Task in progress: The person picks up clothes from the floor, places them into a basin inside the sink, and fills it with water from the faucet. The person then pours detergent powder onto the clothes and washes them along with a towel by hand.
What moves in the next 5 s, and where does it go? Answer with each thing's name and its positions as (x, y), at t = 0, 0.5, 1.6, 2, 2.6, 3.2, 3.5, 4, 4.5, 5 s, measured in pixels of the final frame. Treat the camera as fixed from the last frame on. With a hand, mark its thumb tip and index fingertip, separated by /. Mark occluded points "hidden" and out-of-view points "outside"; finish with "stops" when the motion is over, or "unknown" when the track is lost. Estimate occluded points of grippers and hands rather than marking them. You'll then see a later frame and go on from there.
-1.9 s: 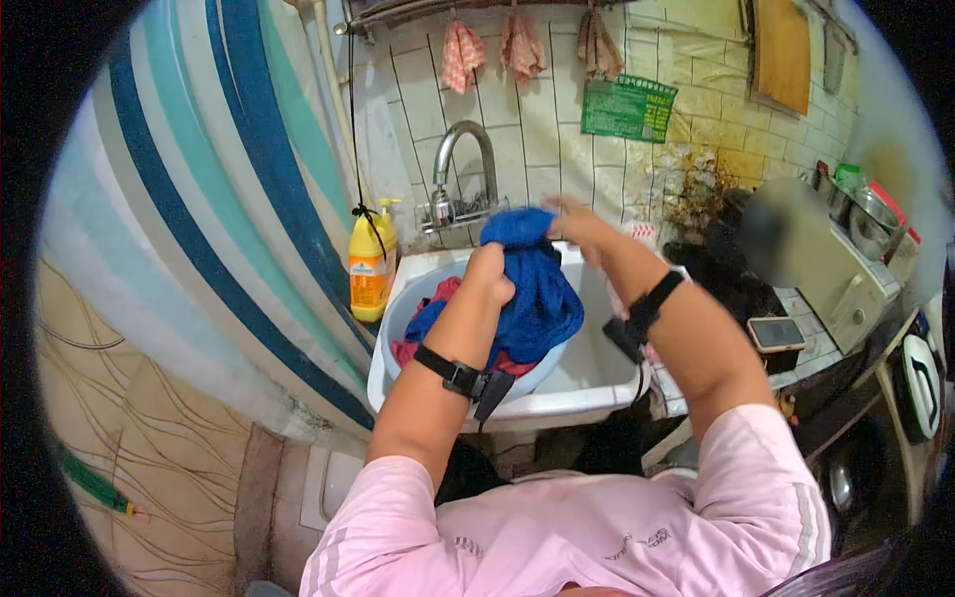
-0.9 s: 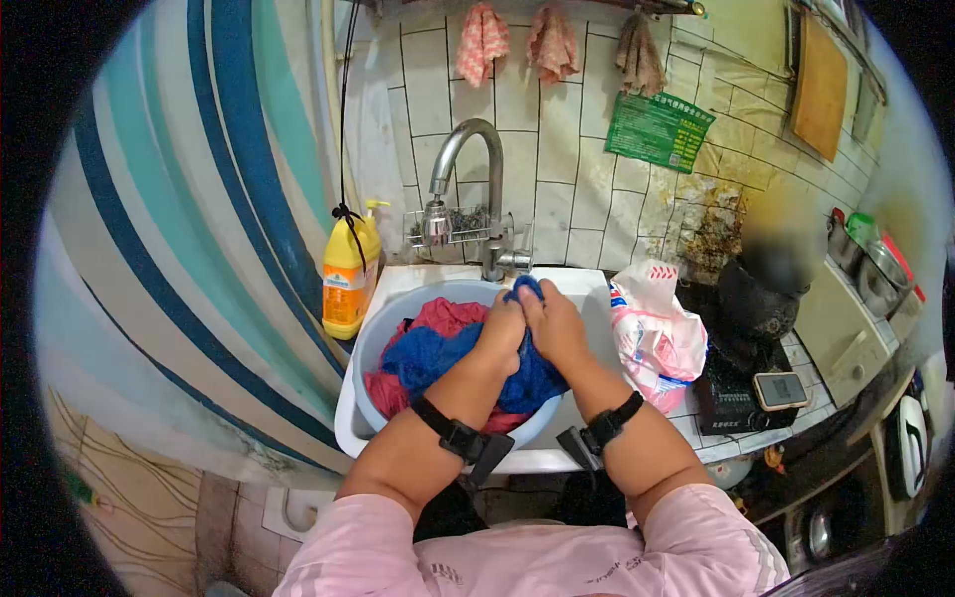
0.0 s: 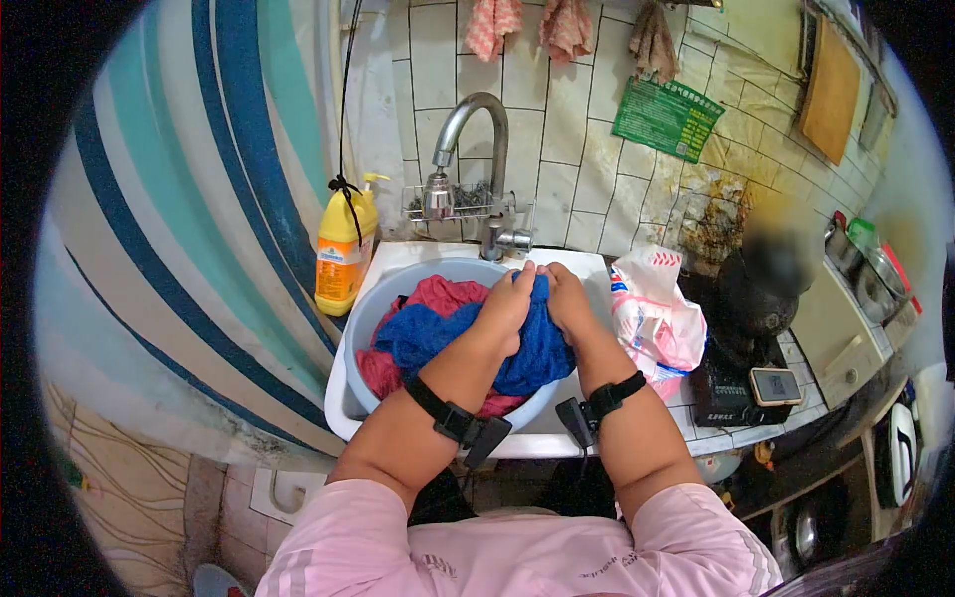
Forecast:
blue towel: (522, 340) (523, 339) (530, 319) (520, 327) (526, 342) (530, 341) (521, 346) (515, 344) (521, 329) (517, 329)
left hand: (526, 261)/(536, 271) (515, 262)/(533, 272) (503, 273)/(506, 250) (501, 247)/(513, 250) (521, 262)/(537, 271) (529, 263)/(540, 273) (524, 270)/(539, 280) (513, 260)/(532, 273) (493, 247)/(515, 259) (497, 244)/(506, 245)
right hand: (541, 265)/(544, 276) (532, 259)/(542, 267) (579, 260)/(585, 240) (537, 297)/(539, 286) (537, 266)/(545, 273) (544, 268)/(551, 279) (529, 272)/(536, 277) (533, 278)/(540, 286) (564, 259)/(561, 271) (539, 299)/(541, 278)

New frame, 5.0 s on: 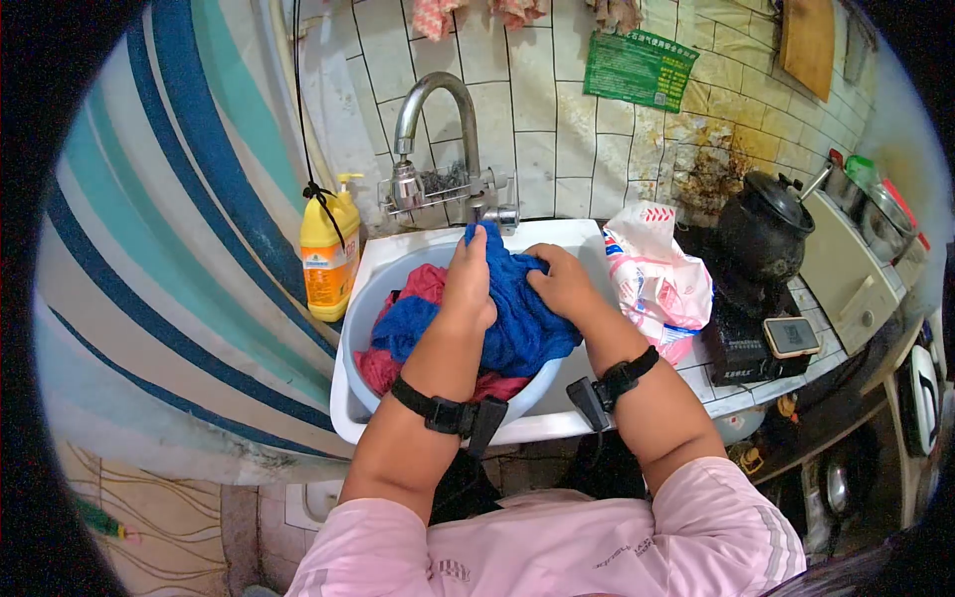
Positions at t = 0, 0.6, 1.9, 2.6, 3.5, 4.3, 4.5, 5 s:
left hand: (477, 223)/(488, 223) (502, 235)/(524, 245) stops
right hand: (530, 273)/(529, 251) (524, 242)/(533, 244) (606, 310)/(620, 299) (648, 304)/(664, 299) unknown

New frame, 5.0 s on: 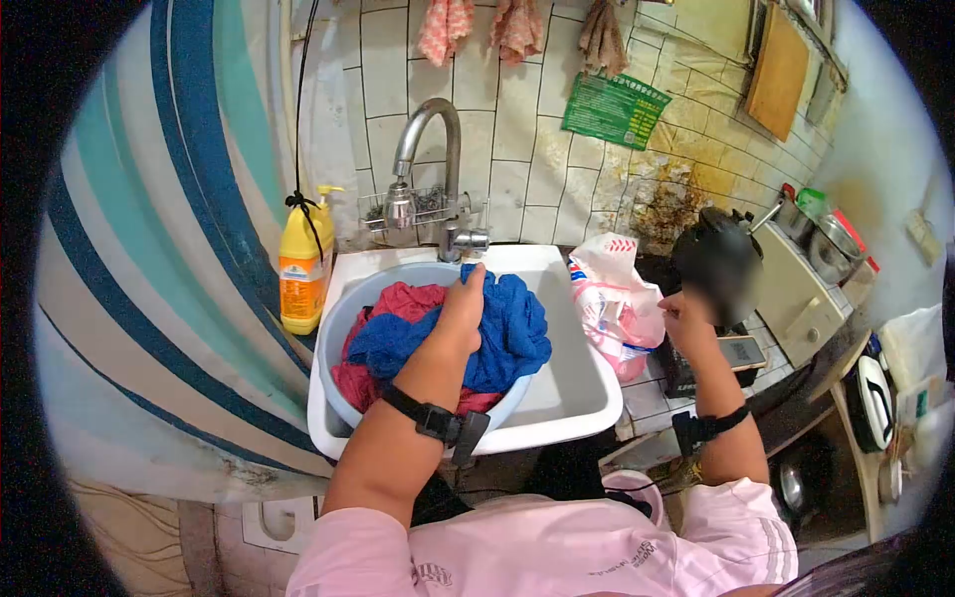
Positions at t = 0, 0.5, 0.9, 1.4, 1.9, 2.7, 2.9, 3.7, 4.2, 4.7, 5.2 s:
blue towel: (492, 334) (491, 328) (491, 326) (486, 326) (489, 323) (475, 331) (479, 329) (448, 354) (483, 331) (486, 341) (488, 342)
left hand: (479, 264)/(491, 273) (460, 257)/(477, 261) (457, 256)/(480, 260) (440, 258)/(457, 260) (435, 254)/(464, 253) (435, 251)/(449, 257) (446, 243)/(456, 246) (471, 271)/(473, 287) (466, 255)/(471, 264) (486, 267)/(497, 272) (486, 267)/(505, 274)
right hand: (663, 310)/(665, 305) (618, 321)/(615, 321) (593, 314)/(584, 310) (627, 303)/(624, 304) (523, 228)/(536, 243) (493, 309)/(497, 285) (476, 284)/(475, 263) (469, 323)/(459, 316) (490, 286)/(488, 267) (493, 269)/(498, 276) (481, 267)/(490, 271)

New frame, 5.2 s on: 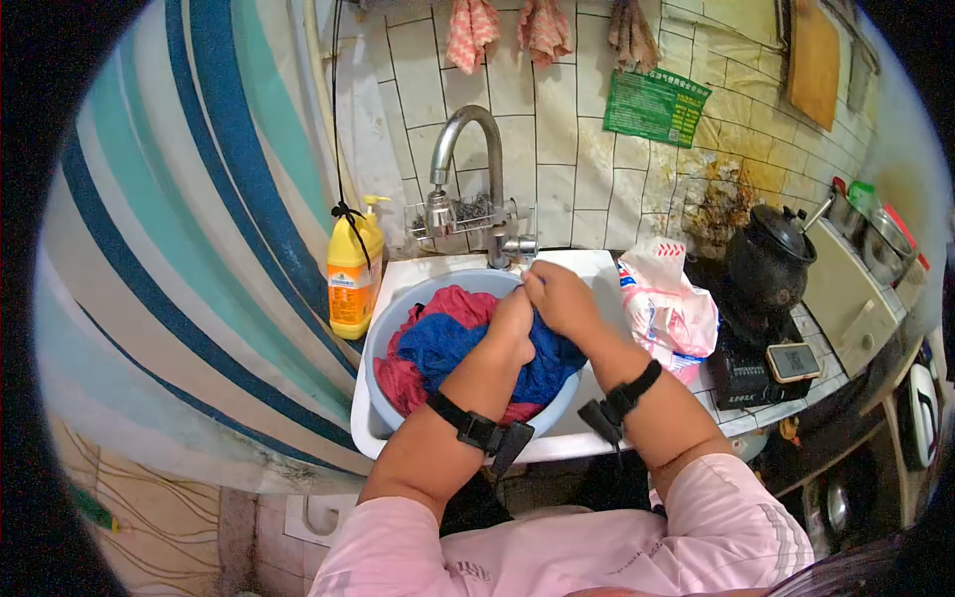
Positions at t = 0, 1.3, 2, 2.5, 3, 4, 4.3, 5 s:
blue towel: (533, 349) (528, 356) (525, 333) (552, 324) (529, 332) (558, 320) (533, 329) (541, 338)
left hand: (532, 273)/(551, 280) (525, 270)/(539, 274) (483, 243)/(494, 248) (531, 261)/(549, 266) (515, 268)/(496, 250) (562, 290)/(564, 289) (516, 252)/(520, 249) (542, 268)/(539, 275)
right hand: (524, 274)/(535, 277) (546, 277)/(551, 282) (541, 301)/(528, 301) (585, 256)/(591, 234) (543, 300)/(548, 283) (600, 239)/(597, 232) (549, 293)/(544, 266) (556, 268)/(568, 270)

